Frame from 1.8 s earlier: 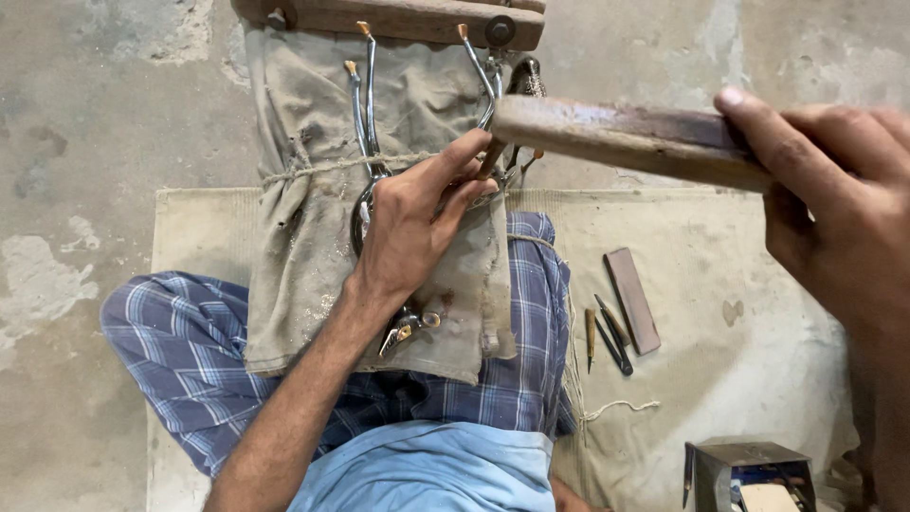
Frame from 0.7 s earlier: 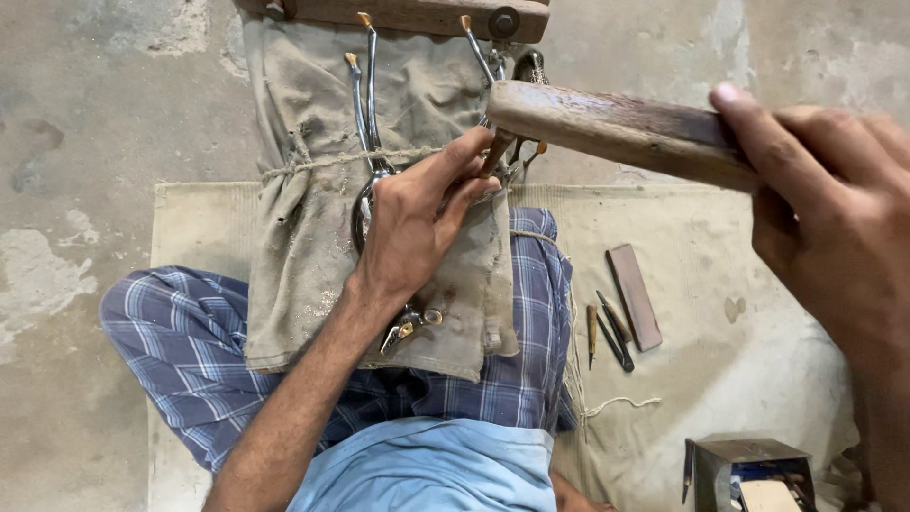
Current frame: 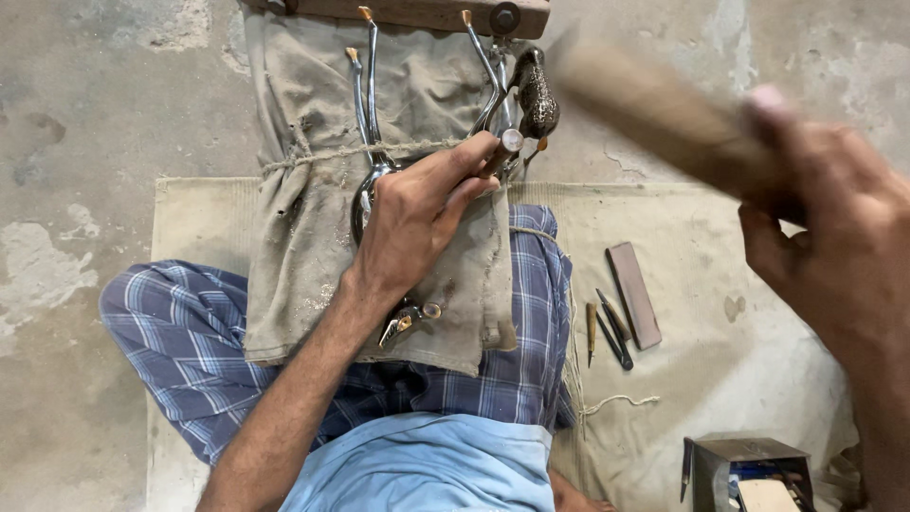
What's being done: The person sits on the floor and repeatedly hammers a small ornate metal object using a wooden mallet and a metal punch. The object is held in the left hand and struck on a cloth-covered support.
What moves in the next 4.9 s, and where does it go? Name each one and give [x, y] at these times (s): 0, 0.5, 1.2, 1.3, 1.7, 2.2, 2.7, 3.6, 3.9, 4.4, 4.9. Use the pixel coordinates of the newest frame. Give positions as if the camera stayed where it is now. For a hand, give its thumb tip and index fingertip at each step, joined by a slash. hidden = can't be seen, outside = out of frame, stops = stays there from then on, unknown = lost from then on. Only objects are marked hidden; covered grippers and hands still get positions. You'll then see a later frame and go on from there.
long wooden mallet: [746, 159] [762, 163] [759, 176] [738, 180] [777, 179] [753, 177] [711, 197] [662, 208] [721, 156] [725, 167] [786, 193]
metal punch: [499, 154] [501, 157] [508, 158] [509, 158] [510, 162] [516, 164] [522, 164] [496, 144] [498, 148] [498, 149] [458, 102]
left hand: [489, 187]/[494, 137] [492, 188]/[501, 141] [494, 190]/[503, 144] [493, 190]/[503, 142] [494, 193]/[506, 145] [496, 191]/[513, 145] [493, 191]/[523, 147] [487, 180]/[491, 122] [488, 181]/[492, 129] [485, 185]/[490, 132] [471, 153]/[456, 77]
right hand: [758, 185]/[759, 96] [754, 192]/[773, 108] [755, 181]/[761, 126] [754, 189]/[744, 138] [762, 198]/[775, 132] [752, 191]/[766, 140] [725, 204]/[726, 155] [672, 236]/[646, 170] [737, 179]/[751, 101] [724, 195]/[726, 105] [600, 268]/[625, 224]

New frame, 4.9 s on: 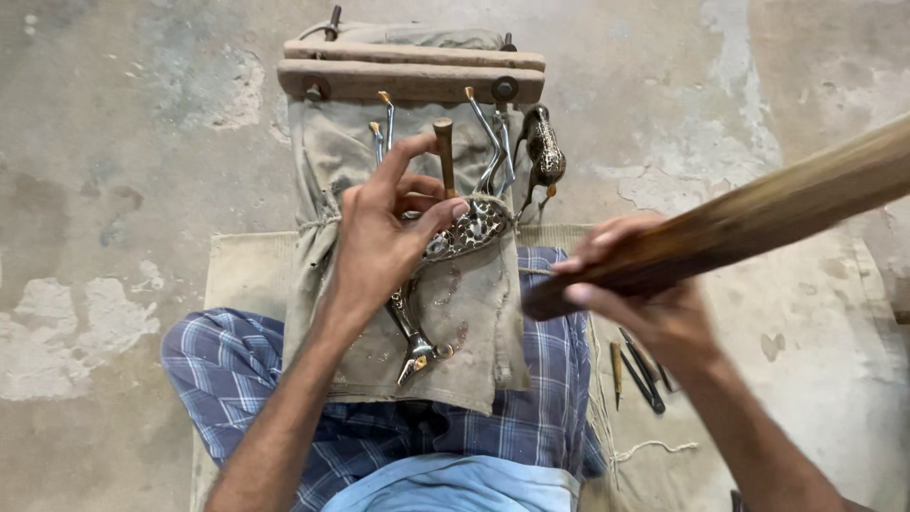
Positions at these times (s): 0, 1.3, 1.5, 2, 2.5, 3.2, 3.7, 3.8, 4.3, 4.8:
long wooden mallet: [739, 225] [651, 72] [622, 53] [593, 34] [641, 56] [611, 34] [656, 59] [648, 47] [662, 73] [685, 93]
metal punch: [446, 159] [422, 158] [424, 156] [428, 155] [429, 155] [431, 154] [433, 155] [434, 156] [435, 158] [441, 159]
left hand: [460, 200]/[444, 139] [446, 188]/[418, 146] [447, 190]/[419, 153] [452, 187]/[422, 149] [451, 189]/[426, 146] [458, 191]/[427, 154] [455, 190]/[427, 145] [456, 191]/[432, 147] [456, 194]/[434, 154] [456, 194]/[437, 144]
right hand: [580, 299]/[598, 257] [622, 112]/[556, 48] [625, 84]/[558, 19] [624, 61]/[558, 20] [638, 72]/[575, 26] [637, 73]/[562, 16] [657, 75]/[580, 14] [655, 73]/outside [654, 84]/[598, 21] [670, 104]/[615, 55]

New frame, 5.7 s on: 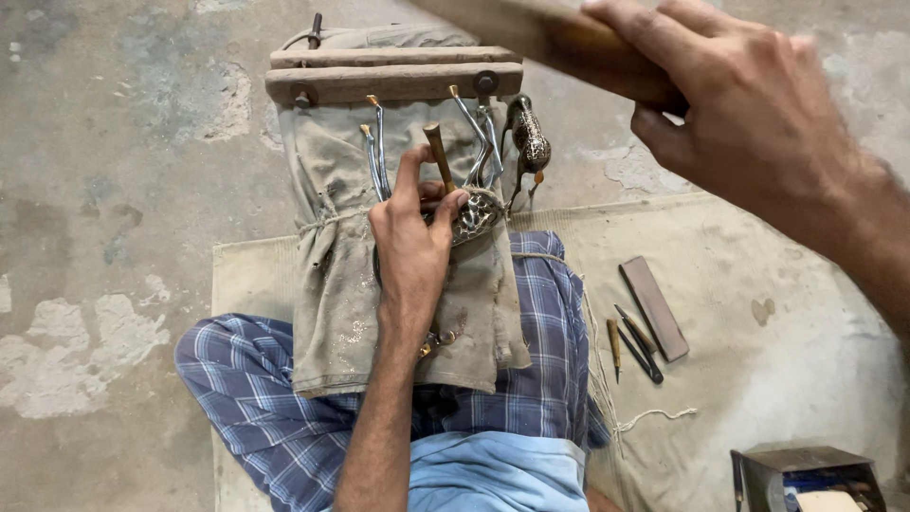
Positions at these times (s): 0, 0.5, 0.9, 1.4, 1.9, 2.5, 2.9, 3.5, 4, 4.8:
long wooden mallet: [640, 68] [649, 82] [656, 66] [658, 78] [659, 92] [640, 83] [667, 113] [663, 110] [664, 109] [671, 130]
right hand: [652, 98]/[609, 39] [655, 112]/[605, 48] [666, 104]/[622, 16] [664, 112]/[601, 63] [672, 114]/[617, 54] [662, 117]/[613, 38] [662, 124]/[601, 67] [681, 134]/[629, 62] [677, 132]/[629, 66] [673, 147]/[625, 78]

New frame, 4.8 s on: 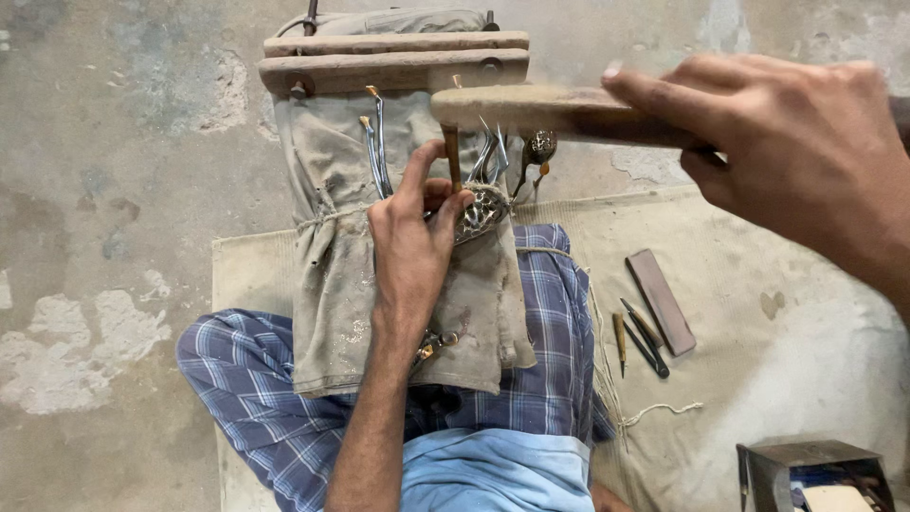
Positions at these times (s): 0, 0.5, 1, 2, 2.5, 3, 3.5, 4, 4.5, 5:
long wooden mallet: [682, 118] [686, 98] [672, 107] [687, 133] [688, 144] [680, 154] [681, 152] [680, 136] [683, 141] [678, 172]
metal punch: [454, 158] [456, 156] [454, 157] [459, 167] [460, 165] [463, 171] [463, 165] [466, 170] [469, 169] [476, 173]
left hand: [470, 196]/[450, 145] [469, 195]/[449, 139] [463, 195]/[453, 146] [468, 201]/[452, 150] [470, 199]/[454, 146] [470, 205]/[456, 151] [469, 203]/[456, 150] [467, 208]/[459, 153] [468, 208]/[460, 154] [472, 212]/[468, 154]
right hand: [684, 135]/[633, 62] [701, 128]/[657, 43] [687, 138]/[645, 56] [690, 150]/[648, 87] [691, 162]/[645, 106] [680, 174]/[643, 108] [690, 178]/[654, 113] [691, 180]/[671, 96] [686, 186]/[667, 105] [684, 198]/[658, 130]

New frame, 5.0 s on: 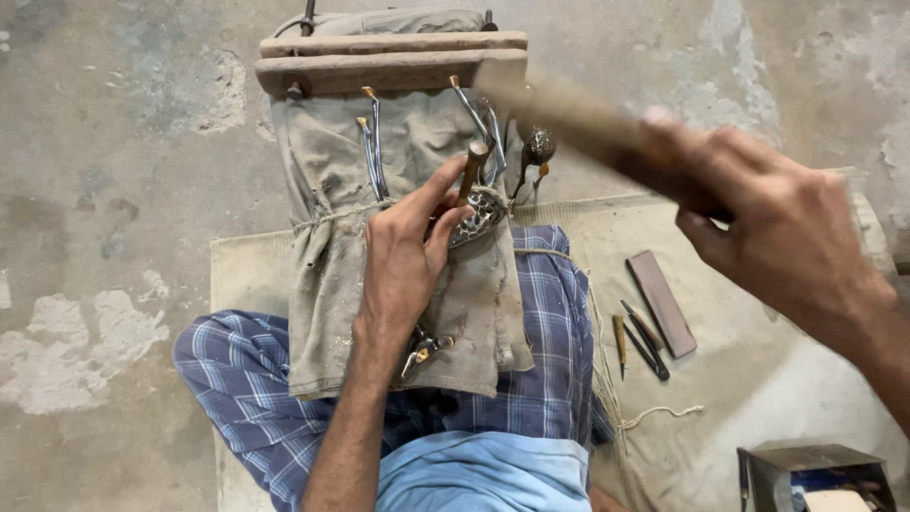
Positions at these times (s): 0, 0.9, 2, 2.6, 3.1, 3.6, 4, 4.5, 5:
long wooden mallet: [675, 171] [673, 155] [675, 108] [692, 108] [698, 110] [706, 120] [722, 91] [704, 97] [699, 114]
metal punch: [471, 174] [449, 163] [450, 159] [480, 152] [472, 152] [474, 153] [474, 155] stops
left hand: [468, 213]/[462, 155] [463, 204]/[442, 150] [468, 193]/[445, 142] [490, 194]/[475, 137] stops
right hand: [683, 197]/[654, 128] [668, 173]/[642, 121] [693, 151]/[670, 67] [715, 151]/[689, 59] [708, 131]/[673, 50] [714, 141]/[673, 76] [703, 138]/[692, 41] [705, 137]/[692, 48] [716, 141]/[695, 58]

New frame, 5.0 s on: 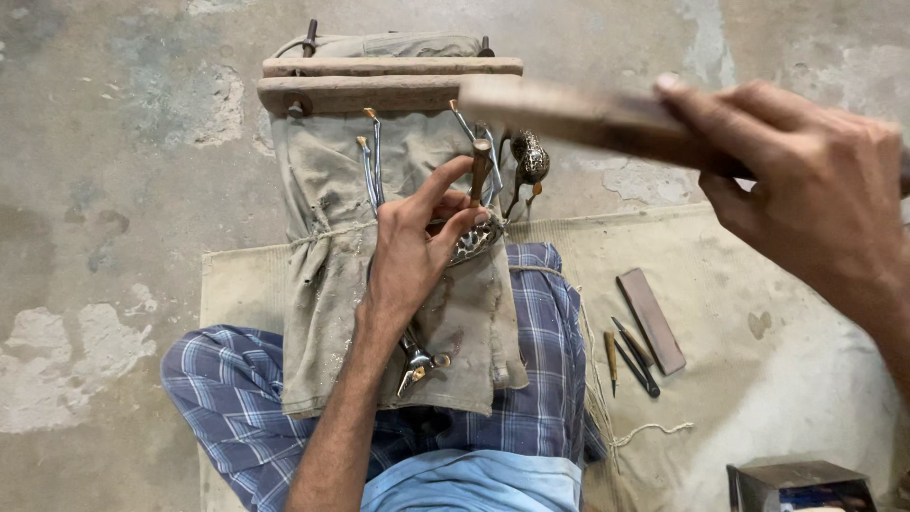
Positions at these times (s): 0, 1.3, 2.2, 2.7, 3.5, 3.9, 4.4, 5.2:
long wooden mallet: [690, 138] [694, 154] [675, 151] [684, 158] [707, 125] [684, 144] [675, 159] [689, 129]
right hand: [705, 164]/[687, 87] [709, 181]/[683, 102] [695, 178]/[662, 102] [704, 181]/[663, 108] [696, 174]/[682, 85] [697, 173]/[655, 96] [692, 173]/[658, 100] [690, 172]/[648, 100]

